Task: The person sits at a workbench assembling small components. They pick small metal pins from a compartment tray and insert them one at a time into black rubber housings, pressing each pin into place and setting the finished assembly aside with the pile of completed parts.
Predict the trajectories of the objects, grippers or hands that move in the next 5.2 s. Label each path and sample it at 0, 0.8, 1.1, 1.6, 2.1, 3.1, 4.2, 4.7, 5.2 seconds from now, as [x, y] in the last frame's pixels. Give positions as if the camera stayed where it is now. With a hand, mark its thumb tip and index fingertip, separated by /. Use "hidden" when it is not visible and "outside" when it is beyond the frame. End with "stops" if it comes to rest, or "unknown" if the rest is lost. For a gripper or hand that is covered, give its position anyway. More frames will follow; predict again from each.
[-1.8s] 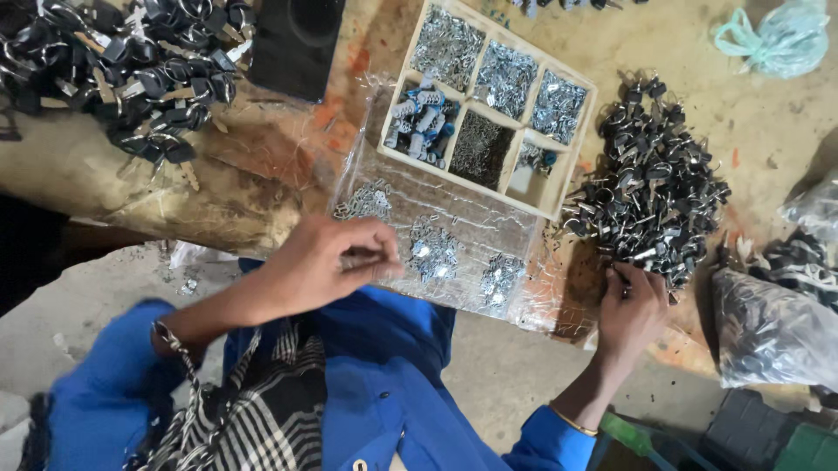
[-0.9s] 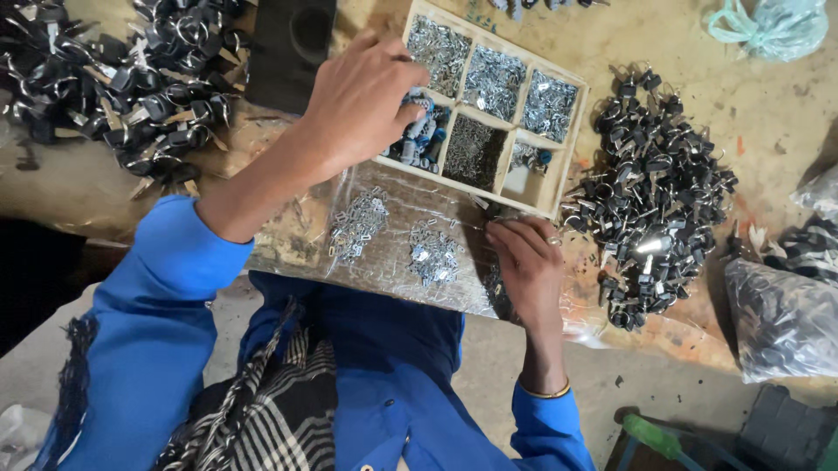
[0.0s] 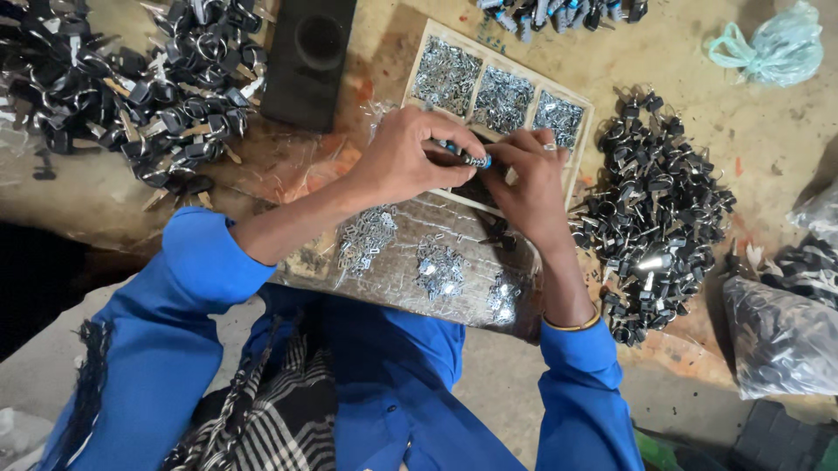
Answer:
left hand: [469, 170]/[480, 152] [470, 157]/[476, 135] [467, 161]/[474, 139] [471, 168]/[473, 149] [470, 170]/[471, 150] [469, 174]/[470, 155] [471, 178]/[470, 162] [467, 170]/[472, 154] [466, 169]/[471, 152]
right hand: [482, 173]/[484, 156] [500, 161]/[502, 145] [499, 152]/[503, 146] [491, 153]/[485, 146] [491, 164]/[491, 153] [482, 166]/[485, 153] [478, 172]/[472, 167] [480, 179]/[494, 174] [497, 160]/[499, 151]

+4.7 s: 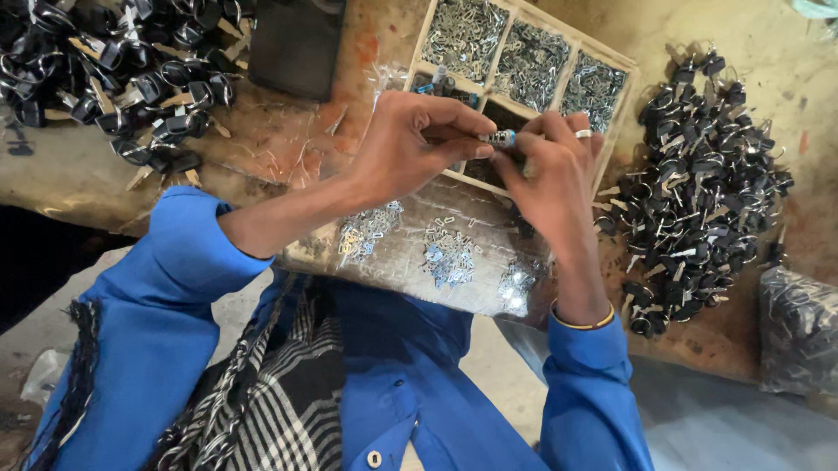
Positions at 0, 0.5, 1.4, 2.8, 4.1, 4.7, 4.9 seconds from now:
right hand: [499, 155]/[515, 150] [519, 135]/[523, 126] [500, 149]/[504, 141] [503, 148]/[502, 135] [509, 142]/[512, 131] [504, 143]/[509, 136] [503, 148]/[508, 139]

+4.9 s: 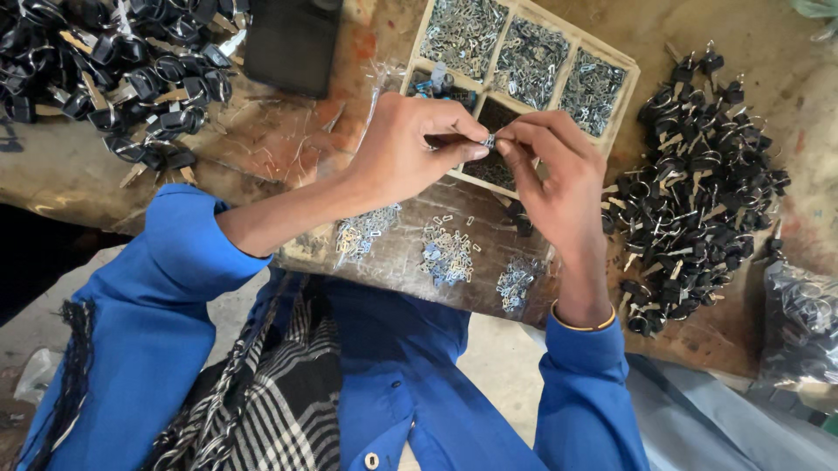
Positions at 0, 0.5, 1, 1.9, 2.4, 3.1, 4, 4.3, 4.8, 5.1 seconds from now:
small metal lock cylinder with blue cap: [488, 141] [492, 137] [494, 139] [428, 273] [386, 311] [344, 290] [368, 289] [366, 292] [364, 290] [372, 294]
left hand: [482, 149]/[483, 134] [480, 148]/[481, 133] [480, 147]/[481, 131] [409, 279]/[410, 265] [377, 320]/[373, 303] [336, 298]/[330, 283] [361, 306]/[355, 290] [357, 304]/[352, 291] [355, 304]/[351, 290] [363, 311]/[359, 295]
right hand: [504, 143]/[509, 135] [510, 137]/[514, 131] [557, 140]/[544, 107] [524, 242]/[529, 224] [494, 245]/[497, 231] [374, 307]/[396, 264] [382, 298]/[388, 295] [377, 299]/[374, 290] [396, 301]/[395, 301] [379, 307]/[388, 299]

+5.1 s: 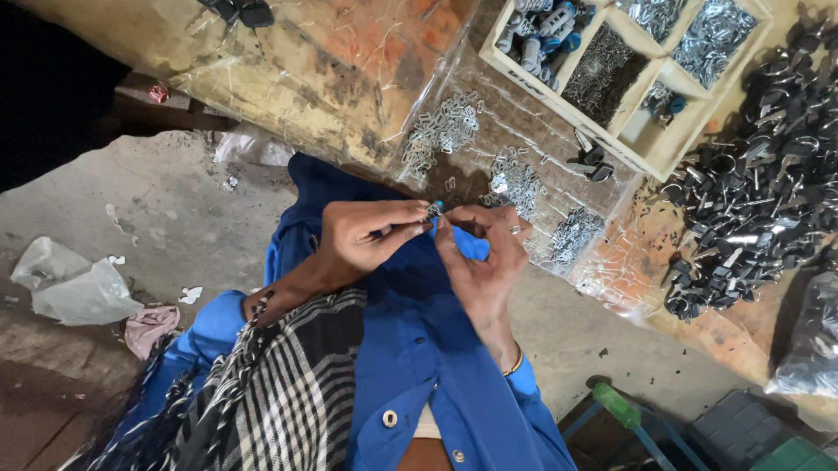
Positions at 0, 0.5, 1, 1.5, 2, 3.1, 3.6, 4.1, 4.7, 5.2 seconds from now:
small metal lock cylinder with blue cap: [433, 211] [414, 200] [453, 215] [448, 214] [431, 201] [446, 223] [440, 211] [447, 216] [469, 231] [478, 244]
left hand: [419, 227]/[420, 209] [404, 214]/[399, 198] [442, 229]/[442, 210] [434, 226]/[435, 209] [422, 214]/[417, 196] [432, 236]/[433, 218] [427, 225]/[426, 207] [435, 229]/[433, 209] [455, 245]/[457, 225] [465, 253]/[469, 235]
right hand: [441, 224]/[455, 216] [440, 219]/[440, 209] [475, 229]/[487, 226] [451, 226]/[461, 208] [449, 224]/[464, 209] [465, 230]/[477, 215] [455, 232]/[493, 198] [480, 241]/[493, 220] [475, 245]/[489, 237] [536, 251]/[559, 238]

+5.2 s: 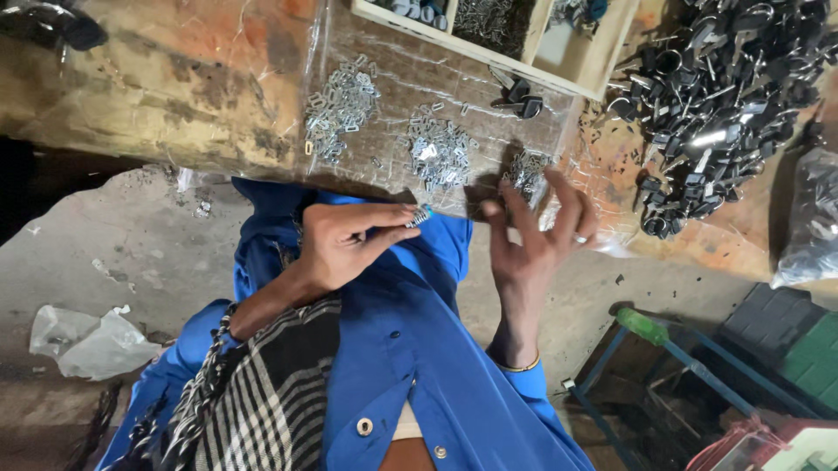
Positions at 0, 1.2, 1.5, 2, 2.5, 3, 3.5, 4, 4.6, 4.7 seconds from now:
small metal lock cylinder with blue cap: [419, 216] [407, 195] [410, 197] [417, 215] [417, 196] [416, 200] [405, 201] [402, 216] [401, 229] [400, 226]
black-headed keys on a ring: [519, 98] [519, 98] [519, 98] [519, 98] [523, 182] [478, 195] [458, 206] [439, 220] [433, 235] [434, 231]
left hand: [409, 229]/[406, 210] [399, 214]/[392, 192] [393, 215]/[393, 204] [414, 224]/[422, 204] [412, 205]/[412, 184] [414, 209]/[414, 189] [403, 210]/[402, 186] [393, 210]/[374, 191] [393, 224]/[343, 209] [393, 224]/[340, 212]
right hand: [485, 207]/[503, 188] [419, 209]/[436, 197] [409, 215]/[431, 191] [468, 161]/[479, 152] [520, 190]/[547, 181] [466, 205]/[475, 187] [439, 210]/[449, 190] [438, 230]/[446, 218] [441, 244]/[444, 241] [439, 235]/[445, 228]

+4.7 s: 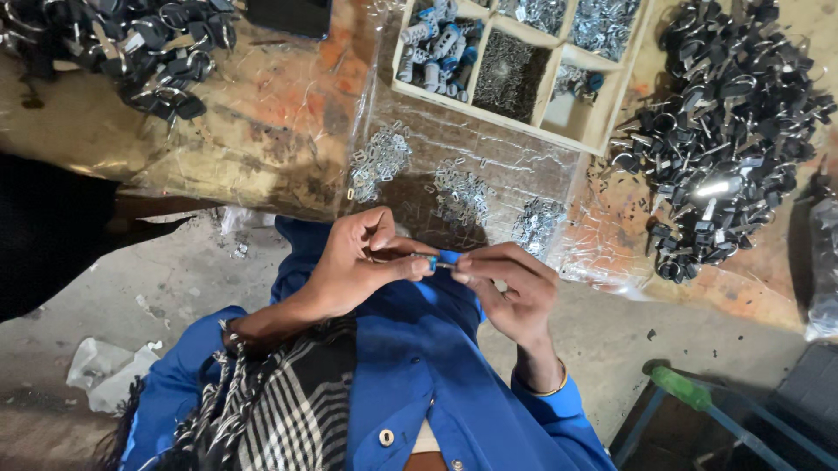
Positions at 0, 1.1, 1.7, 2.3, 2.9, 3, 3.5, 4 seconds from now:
black-headed keys on a ring: hidden hidden hidden hidden hidden hidden [663, 177] [688, 196]
left hand: [418, 260]/[374, 247] [422, 266]/[377, 254] [411, 251]/[365, 244] [417, 259]/[369, 251] [429, 295]/[423, 269] [421, 280]/[418, 258] [436, 90]/[431, 56] [452, 58]/[430, 28]
right hand: [459, 271]/[464, 264] [434, 275]/[439, 256] [462, 273]/[466, 262] [444, 274]/[436, 260] [675, 119]/[694, 86] [662, 142]/[688, 104] [672, 187]/[674, 169] [719, 181]/[728, 182]

